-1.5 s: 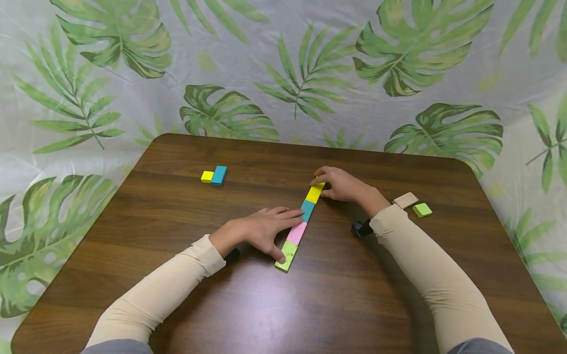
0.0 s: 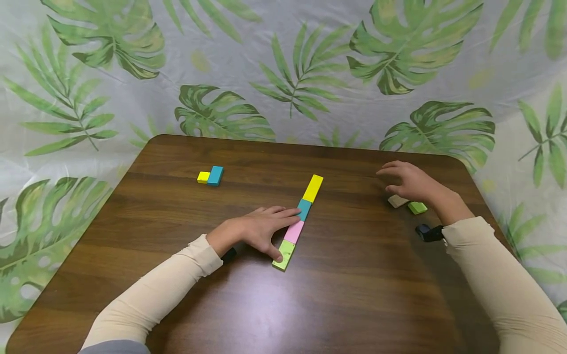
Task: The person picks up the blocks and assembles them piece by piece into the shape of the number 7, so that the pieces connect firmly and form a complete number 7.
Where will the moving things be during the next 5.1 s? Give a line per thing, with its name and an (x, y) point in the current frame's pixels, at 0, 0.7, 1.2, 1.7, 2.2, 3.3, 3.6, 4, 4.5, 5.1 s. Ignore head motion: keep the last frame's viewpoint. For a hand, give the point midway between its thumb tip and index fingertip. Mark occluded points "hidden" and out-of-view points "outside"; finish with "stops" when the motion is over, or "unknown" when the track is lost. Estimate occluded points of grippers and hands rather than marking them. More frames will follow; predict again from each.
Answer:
small green square block: (417, 207) (416, 207) (416, 208) (411, 210) (398, 213) (358, 210) (348, 208) stops
right hand: (384, 182) (419, 205) (418, 206) (413, 210) (400, 213) (359, 211) (349, 209) stops

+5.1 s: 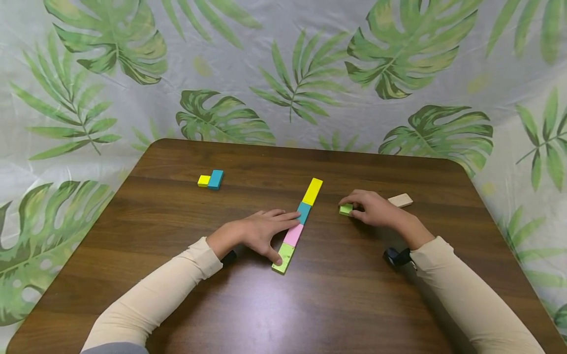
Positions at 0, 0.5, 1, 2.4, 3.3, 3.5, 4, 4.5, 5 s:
small green square block: (346, 208) (345, 196) (340, 185) (325, 175) (319, 174) stops
right hand: (347, 208) (346, 195) (342, 184) (328, 173) (322, 173) (322, 173) (322, 173) (332, 172) (368, 178)

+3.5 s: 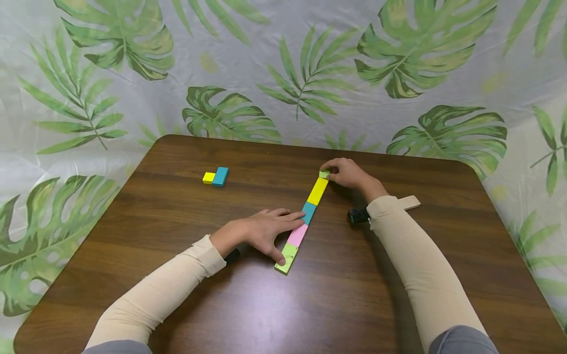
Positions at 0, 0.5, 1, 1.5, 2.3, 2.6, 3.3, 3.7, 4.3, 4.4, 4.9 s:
beige rectangular block: (409, 203) (409, 203) (409, 203) (409, 203) (405, 204) (404, 204) (392, 198) (374, 188) (356, 176) (352, 173) (343, 169)
right hand: (328, 173) (328, 172) (338, 172) (375, 179) (405, 203) (406, 202) (392, 197) (376, 186) (358, 174) (355, 172) (347, 168)

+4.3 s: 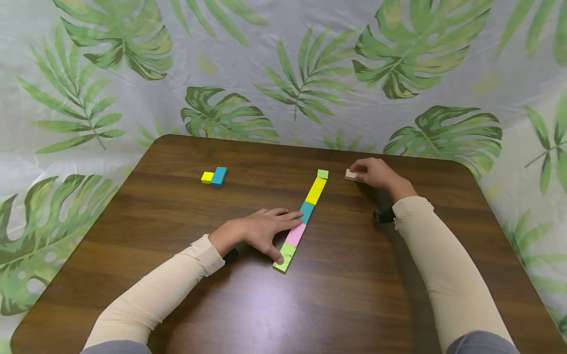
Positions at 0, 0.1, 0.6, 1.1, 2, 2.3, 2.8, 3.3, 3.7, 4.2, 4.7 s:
beige rectangular block: (353, 175) (350, 173) (341, 168) (334, 164) (318, 161) (314, 162) (306, 163) (305, 167) (305, 169) stops
right hand: (356, 174) (353, 172) (344, 167) (337, 162) (324, 160) (320, 161) (313, 162) (311, 166) (312, 168) stops

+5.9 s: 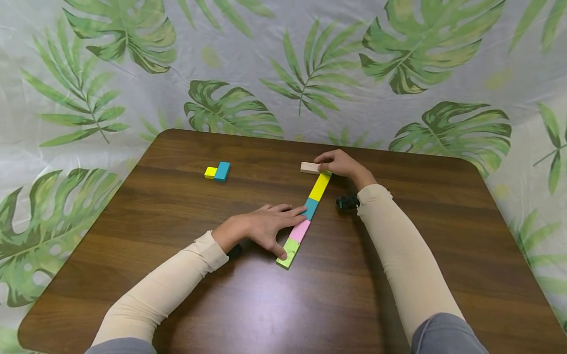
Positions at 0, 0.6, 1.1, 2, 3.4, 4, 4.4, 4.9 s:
teal rectangular block: (222, 171) (222, 171) (222, 171) (222, 171) (222, 171) (225, 171) (231, 170) (247, 168)
left hand: (302, 235) (270, 198) unknown

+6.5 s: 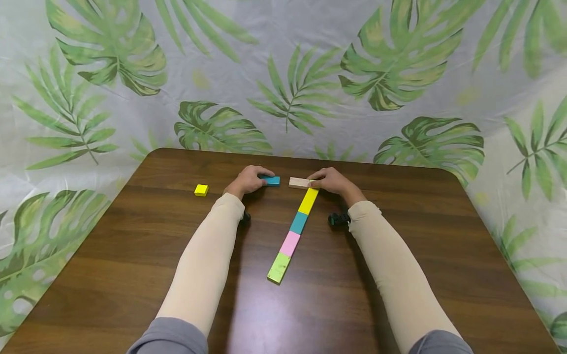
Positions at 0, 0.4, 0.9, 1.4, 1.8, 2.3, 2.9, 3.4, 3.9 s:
left hand: (274, 178) (279, 178) (282, 180) (284, 179) (284, 178) (278, 173) (218, 173) (210, 180) (209, 187)

